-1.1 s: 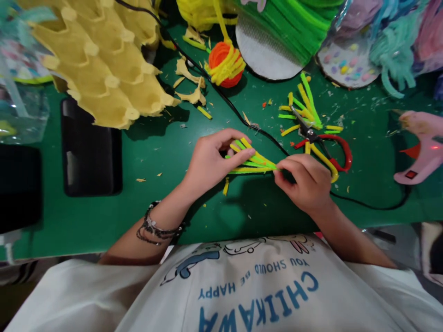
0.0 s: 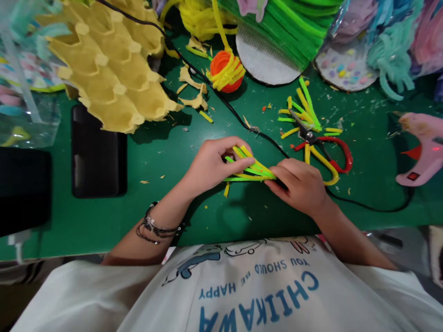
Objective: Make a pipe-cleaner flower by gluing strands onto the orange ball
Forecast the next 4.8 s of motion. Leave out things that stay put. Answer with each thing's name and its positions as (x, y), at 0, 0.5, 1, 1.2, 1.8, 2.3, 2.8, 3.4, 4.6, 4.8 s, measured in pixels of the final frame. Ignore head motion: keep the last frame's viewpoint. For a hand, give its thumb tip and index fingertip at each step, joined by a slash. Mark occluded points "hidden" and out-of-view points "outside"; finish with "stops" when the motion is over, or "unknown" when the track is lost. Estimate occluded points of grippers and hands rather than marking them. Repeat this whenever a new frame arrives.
left hand: (256, 161)/(250, 159) (255, 161)/(249, 159) (255, 159)/(250, 158) (255, 157)/(250, 156) (252, 156)/(253, 156) (244, 155)/(252, 147) (243, 152)/(251, 145) (243, 147)/(247, 142) stops
right hand: (264, 181)/(270, 175) (269, 178)/(270, 179) (269, 181)/(272, 184) (269, 181)/(273, 186) (267, 189)/(277, 198) (269, 186)/(279, 198) (267, 186)/(280, 192) (283, 179)/(293, 191) (274, 177)/(270, 173) (275, 174)/(271, 174)

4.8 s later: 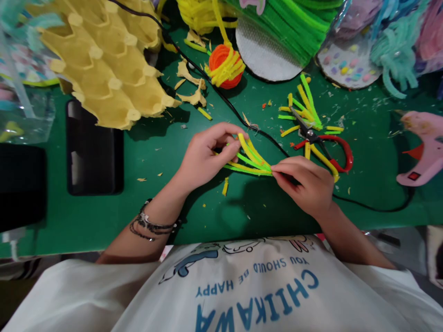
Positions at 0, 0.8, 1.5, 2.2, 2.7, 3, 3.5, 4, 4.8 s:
long yellow-green pipe-cleaner bundle: (252, 160) (254, 157) (253, 157) (254, 158) (254, 158) (254, 157) (253, 160) (253, 161) (249, 172)
left hand: (243, 143)/(246, 140) (239, 140)/(243, 139) (237, 142)/(244, 142) (237, 142)/(244, 142) (240, 141)/(244, 143) (241, 141)/(243, 142) (242, 142)/(244, 143) (243, 144)/(246, 144) (253, 163)/(253, 149)
right hand: (274, 173)/(270, 172) (285, 167)/(286, 166) (278, 170)/(284, 173) (289, 158)/(277, 142) (288, 157)/(284, 157) (296, 157)/(290, 156) (264, 179)/(268, 172) (269, 176)/(272, 179) (265, 187)/(273, 190)

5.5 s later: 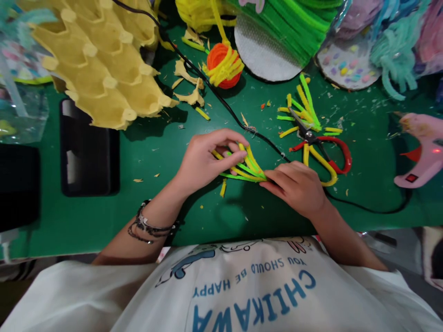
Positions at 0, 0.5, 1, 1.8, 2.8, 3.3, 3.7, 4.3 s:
long yellow-green pipe-cleaner bundle: (246, 167) (248, 162) (424, 103) outside hidden hidden hidden hidden
short yellow-green pipe-cleaner bundle: (304, 107) (304, 107) (304, 107) (325, 134) hidden hidden hidden hidden
left hand: (246, 156)/(247, 149) (231, 131)/(236, 133) (274, 163)/(279, 145) (311, 138)/(307, 130) unknown
right hand: (260, 184)/(264, 178) (268, 177)/(271, 182) (398, 162)/(358, 175) (435, 139)/(400, 138) unknown

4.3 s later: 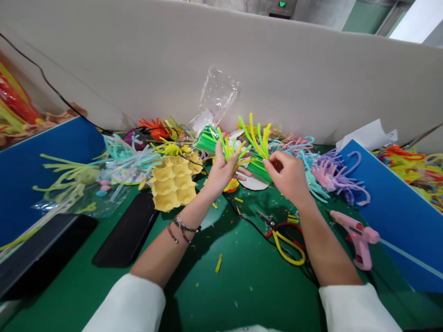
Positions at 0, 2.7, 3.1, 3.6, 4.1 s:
long yellow-green pipe-cleaner bundle: (258, 139) (272, 161) (262, 195) (249, 172) (249, 156)
short yellow-green pipe-cleaner bundle: (230, 148) (270, 193) (246, 175) (228, 152) (226, 139)
scissors with red and yellow handles: (279, 231) (279, 231) (280, 231) (298, 183) (283, 190)
left hand: (241, 154)/(228, 137) (265, 186)/(273, 183) (245, 204)/(239, 206) (230, 175)/(218, 187) (237, 158)/(229, 175)
right hand: (264, 162)/(269, 169) (300, 248)/(304, 242) (292, 238)/(290, 237) (285, 188)/(290, 190) (273, 205)/(273, 195)

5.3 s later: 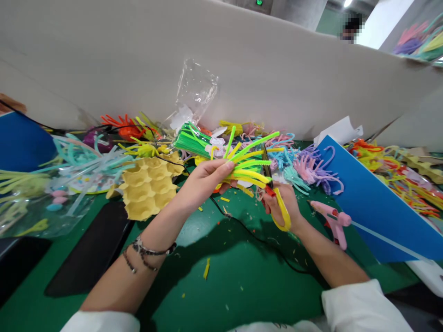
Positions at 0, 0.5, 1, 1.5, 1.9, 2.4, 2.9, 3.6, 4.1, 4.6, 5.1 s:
long yellow-green pipe-cleaner bundle: (249, 164) (247, 162) (250, 166) (250, 166) (247, 166) (229, 145) (261, 169) (270, 172) (269, 172) (285, 172) (272, 173)
short yellow-green pipe-cleaner bundle: (230, 150) (225, 148) (228, 150) (228, 150) (227, 149) (207, 140) (240, 161) (245, 166) (249, 165) (250, 164) (250, 168)
scissors with red and yellow handles: (273, 189) (273, 188) (274, 189) (275, 189) (276, 187) (272, 203) (272, 208) stops
left hand: (237, 162)/(236, 181) (236, 161)/(234, 180) (241, 165)/(235, 183) (242, 166)/(236, 182) (240, 165)/(235, 181) (225, 152)/(225, 158) (254, 181)/(261, 179) (253, 186)/(248, 181) (251, 180)/(248, 186) (247, 174)/(254, 167) (251, 182)/(244, 152)
right hand: (264, 193)/(264, 208) (262, 190)/(265, 202) (267, 192)/(265, 204) (267, 193)/(266, 203) (268, 193)/(264, 199) (273, 206)/(281, 209) (265, 186)/(264, 166) (275, 176)/(275, 176) (284, 181)/(285, 157) (275, 174)/(279, 174) (261, 179)/(268, 178)

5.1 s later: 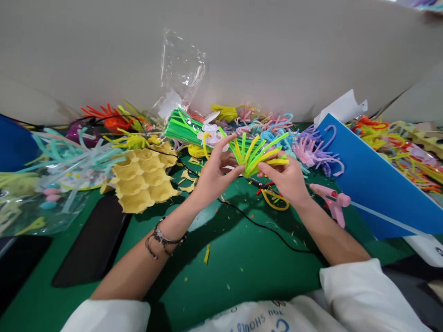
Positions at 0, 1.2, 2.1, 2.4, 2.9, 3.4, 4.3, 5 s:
long yellow-green pipe-cleaner bundle: (267, 157) (270, 164) (269, 163) (271, 164) (265, 169) (261, 167) (256, 154) (239, 203)
short yellow-green pipe-cleaner bundle: (244, 153) (249, 156) (247, 158) (251, 158) hidden hidden (234, 169) (211, 158)
left hand: (246, 168)/(236, 136) (260, 176)/(252, 178) (249, 171)/(246, 178) (254, 177)/(248, 175) (252, 182)/(240, 179) (247, 176)/(241, 177) (251, 182)/(241, 172) (211, 170)/(205, 154)
right hand: (255, 164)/(264, 162) (257, 171)/(258, 170) (257, 169)/(260, 169) (255, 170)/(262, 184) (251, 175)/(256, 189) (248, 177)/(247, 186) (258, 164)/(263, 181) (239, 195)/(234, 181)

